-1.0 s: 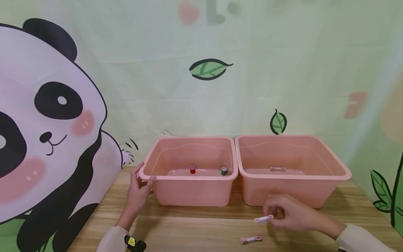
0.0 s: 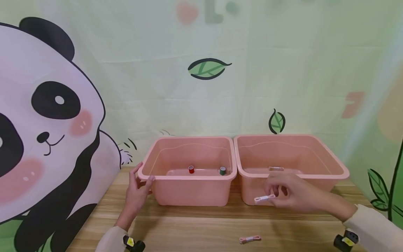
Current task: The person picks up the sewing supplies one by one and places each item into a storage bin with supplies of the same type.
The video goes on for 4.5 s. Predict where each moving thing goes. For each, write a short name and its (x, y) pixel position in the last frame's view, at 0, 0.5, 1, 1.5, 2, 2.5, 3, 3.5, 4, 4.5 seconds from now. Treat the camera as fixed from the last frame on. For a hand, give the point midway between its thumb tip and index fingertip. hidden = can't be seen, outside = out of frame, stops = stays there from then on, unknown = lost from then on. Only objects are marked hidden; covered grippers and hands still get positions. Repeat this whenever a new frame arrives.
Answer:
pink thread skein with white label: (264, 198) (266, 185) (268, 165) (270, 154) (271, 145) (270, 139) (270, 138) (270, 137) (271, 136) (268, 170)
right hand: (259, 192) (262, 180) (267, 166) (266, 154) (266, 146) (266, 140) (264, 139) (263, 138) stops

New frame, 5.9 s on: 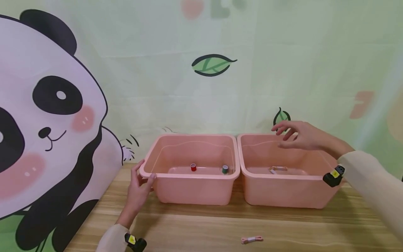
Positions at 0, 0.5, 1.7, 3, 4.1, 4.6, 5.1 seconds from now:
right hand: (266, 138) (265, 150) (254, 196) (246, 229) (248, 230) (248, 230) (248, 224)

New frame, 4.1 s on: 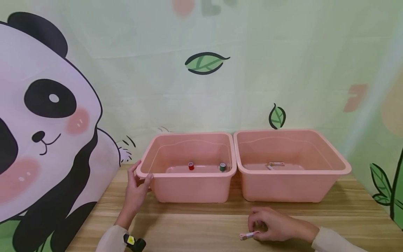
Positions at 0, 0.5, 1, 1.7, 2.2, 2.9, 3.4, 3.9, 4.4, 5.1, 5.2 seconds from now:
pink thread skein with white label: (249, 235) (250, 235) (250, 229) (254, 213) (256, 200) (258, 188) (260, 169) (262, 148) (265, 136) (271, 134) (271, 133)
right hand: (246, 226) (246, 226) (246, 221) (251, 204) (252, 193) (254, 182) (260, 165) (259, 148) (260, 136) (264, 135) (264, 135)

